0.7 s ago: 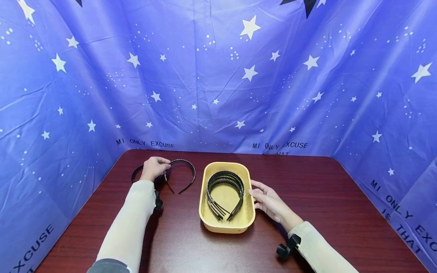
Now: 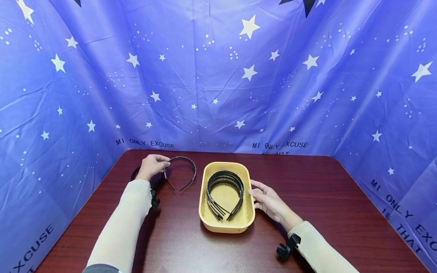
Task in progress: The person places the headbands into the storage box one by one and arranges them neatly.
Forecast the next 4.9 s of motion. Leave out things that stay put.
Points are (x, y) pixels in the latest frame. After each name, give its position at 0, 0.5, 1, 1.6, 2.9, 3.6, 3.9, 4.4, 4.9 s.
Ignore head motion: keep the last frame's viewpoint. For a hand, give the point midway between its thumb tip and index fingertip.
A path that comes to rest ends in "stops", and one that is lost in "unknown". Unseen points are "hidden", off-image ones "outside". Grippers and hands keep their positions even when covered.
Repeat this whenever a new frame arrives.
black toothed headband with silvery sides: (180, 173) (183, 171) (186, 168) (190, 165) (211, 179) (221, 187) (223, 189) stops
left hand: (172, 162) (174, 160) (177, 156) (180, 154) (201, 165) (211, 171) (212, 174) (213, 176) (214, 177)

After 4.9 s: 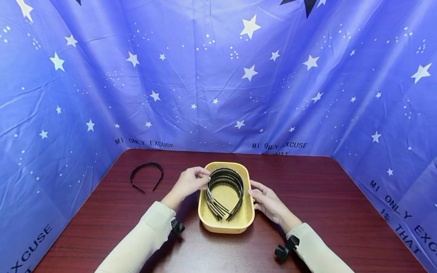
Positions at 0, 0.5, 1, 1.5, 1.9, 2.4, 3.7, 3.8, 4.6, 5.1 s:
left hand: (213, 177) (212, 178) (213, 177) (206, 173) (195, 168) (185, 164) (143, 161) (141, 162) (133, 171) (134, 172)

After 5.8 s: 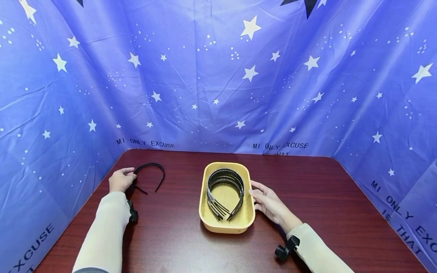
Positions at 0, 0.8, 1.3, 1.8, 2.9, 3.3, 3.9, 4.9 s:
plain black toothed headband: (149, 177) (152, 177) (155, 175) (161, 171) (178, 166) (186, 166) (202, 170) (221, 185)
left hand: (135, 173) (140, 170) (143, 168) (149, 164) (166, 157) (174, 157) (188, 161) (207, 170)

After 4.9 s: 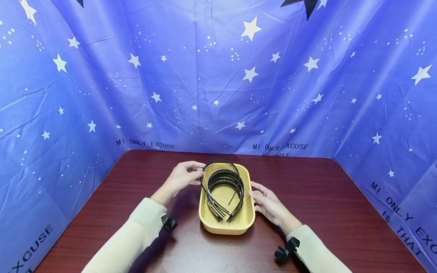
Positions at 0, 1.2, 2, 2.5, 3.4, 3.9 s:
left hand: (207, 171) (213, 178) (213, 179) (213, 178) (208, 176) unknown

